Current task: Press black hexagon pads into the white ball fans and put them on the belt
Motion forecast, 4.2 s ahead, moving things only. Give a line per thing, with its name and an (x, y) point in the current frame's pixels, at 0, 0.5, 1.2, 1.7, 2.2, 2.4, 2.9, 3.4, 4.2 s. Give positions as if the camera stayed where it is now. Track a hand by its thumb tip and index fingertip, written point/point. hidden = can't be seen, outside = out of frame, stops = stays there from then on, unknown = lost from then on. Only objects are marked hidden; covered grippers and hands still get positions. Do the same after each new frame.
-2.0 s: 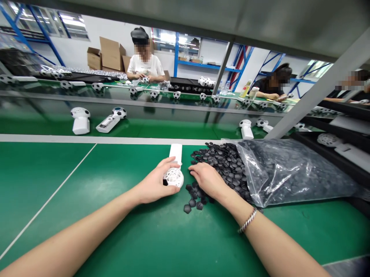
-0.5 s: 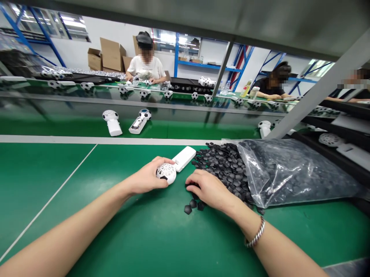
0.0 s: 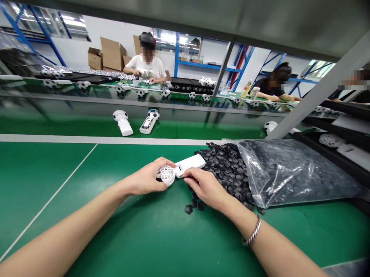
white soccer-ball fan: (180, 168) (180, 167) (178, 166) (217, 157) (229, 152) stops
white soccer-ball fan: (123, 123) (123, 123) (123, 123) (159, 120) (168, 122) (164, 124) (175, 153) (182, 159) (186, 158)
black hexagon pad: (183, 176) (173, 180) hidden hidden hidden hidden hidden hidden hidden
left hand: (165, 185)/(175, 169) (173, 187)/(176, 168) (170, 179)/(173, 163) (167, 123)/(158, 125) (172, 124)/(163, 118) (161, 123)/(163, 121) (174, 161)/(173, 152) (178, 170)/(181, 157) (178, 169)/(180, 156)
right hand: (186, 180)/(181, 179) (177, 181)/(174, 181) (170, 175)/(176, 165) (217, 165)/(209, 162) (226, 160)/(217, 155) (227, 162)/(220, 153) (223, 164)/(221, 152) (226, 162)/(222, 153) (227, 164)/(222, 152)

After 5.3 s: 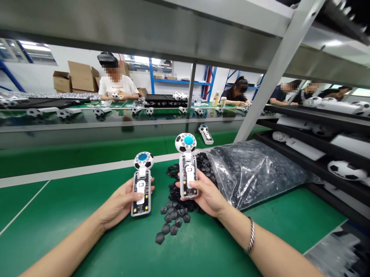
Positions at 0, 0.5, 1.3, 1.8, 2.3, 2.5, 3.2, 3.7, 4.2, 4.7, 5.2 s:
white soccer-ball fan: (188, 167) (190, 140) (188, 135) stops
white soccer-ball fan: (142, 184) (132, 143) (150, 123) (205, 131) stops
white soccer-ball fan: (206, 135) (206, 135) (202, 122) (200, 117) (117, 177) (105, 178) (103, 180) (101, 179) (105, 177) (132, 140) (141, 136)
left hand: (144, 193)/(149, 177) (138, 158)/(138, 155) (137, 144)/(125, 138) (136, 148)/(131, 145) (140, 172)/(147, 170) (135, 178)/(137, 172) (138, 182)/(137, 175) (138, 182)/(138, 175) (138, 183)/(139, 175) (139, 146)/(142, 147) (130, 140)/(125, 135)
right hand: (189, 182)/(185, 168) (192, 149)/(189, 151) unknown

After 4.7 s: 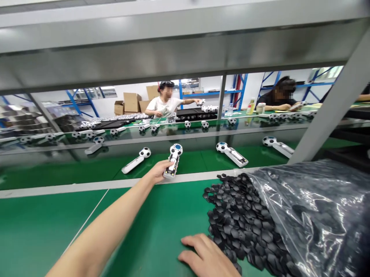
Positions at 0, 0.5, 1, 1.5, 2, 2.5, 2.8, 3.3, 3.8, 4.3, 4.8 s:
white soccer-ball fan: (173, 161) (286, 148) stops
white soccer-ball fan: (136, 161) (136, 161) (154, 161) (141, 180) (135, 189) (142, 188) (143, 188) (147, 188) (147, 188) (148, 187) (150, 190)
left hand: (174, 162)/(177, 163) (166, 155)/(162, 151) (153, 165)/(152, 165) (157, 175)/(158, 178) (160, 187)/(156, 180) (160, 190)/(160, 179) (160, 189)/(160, 178) (162, 191)/(162, 180) (160, 190)/(162, 179) (158, 187)/(160, 177) (162, 192)/(164, 180)

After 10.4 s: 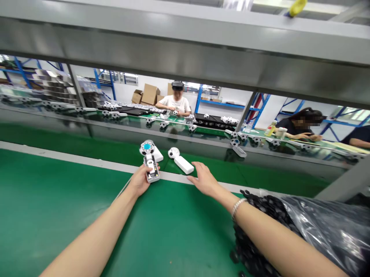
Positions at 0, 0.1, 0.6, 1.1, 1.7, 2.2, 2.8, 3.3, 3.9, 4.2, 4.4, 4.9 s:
white soccer-ball fan: (150, 161) (152, 161) (161, 165) (193, 171) (200, 173) (193, 170) (171, 158) (151, 154) (169, 158) stops
white soccer-ball fan: (181, 161) (180, 159) (206, 165) (296, 208) (293, 201) (288, 194) (269, 175) (248, 168) (272, 175) stops
white soccer-ball fan: (157, 153) (157, 153) (157, 153) (157, 153) (157, 153) (157, 153) (157, 153) (157, 153) (220, 159) (226, 222) (223, 237) (210, 243)
left hand: (154, 169)/(155, 161) (155, 169)/(156, 161) (164, 172)/(166, 162) (191, 184)/(190, 162) (198, 191)/(197, 167) (192, 183)/(191, 165) (178, 165)/(173, 158) (155, 155)/(148, 149) (179, 180)/(175, 168) (201, 204)/(213, 206) (207, 219)/(214, 219) (188, 196)/(205, 205)
right hand: (190, 175)/(192, 164) (183, 166)/(187, 159) (207, 164)/(201, 164) (278, 219)/(252, 190) (278, 211)/(254, 187) (270, 203)/(251, 184) (259, 174)/(248, 171) (241, 160)/(240, 160) (215, 162)/(211, 166) (226, 211)/(206, 221) (220, 237)/(205, 236) (207, 264)/(197, 244)

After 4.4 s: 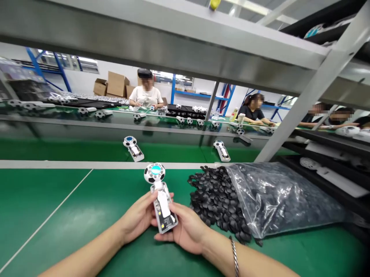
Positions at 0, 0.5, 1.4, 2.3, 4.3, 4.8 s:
white soccer-ball fan: (161, 198) (149, 206) (154, 205) (162, 199) (161, 148) (161, 148)
left hand: (161, 192)/(169, 192) (145, 177)/(162, 183) (160, 225)/(170, 194) (163, 224)/(169, 191) unknown
right hand: (168, 202)/(158, 206) (154, 223)/(152, 213) (163, 216)/(158, 211) (170, 207)/(159, 210) (179, 193)/(185, 174) (182, 194)/(179, 194)

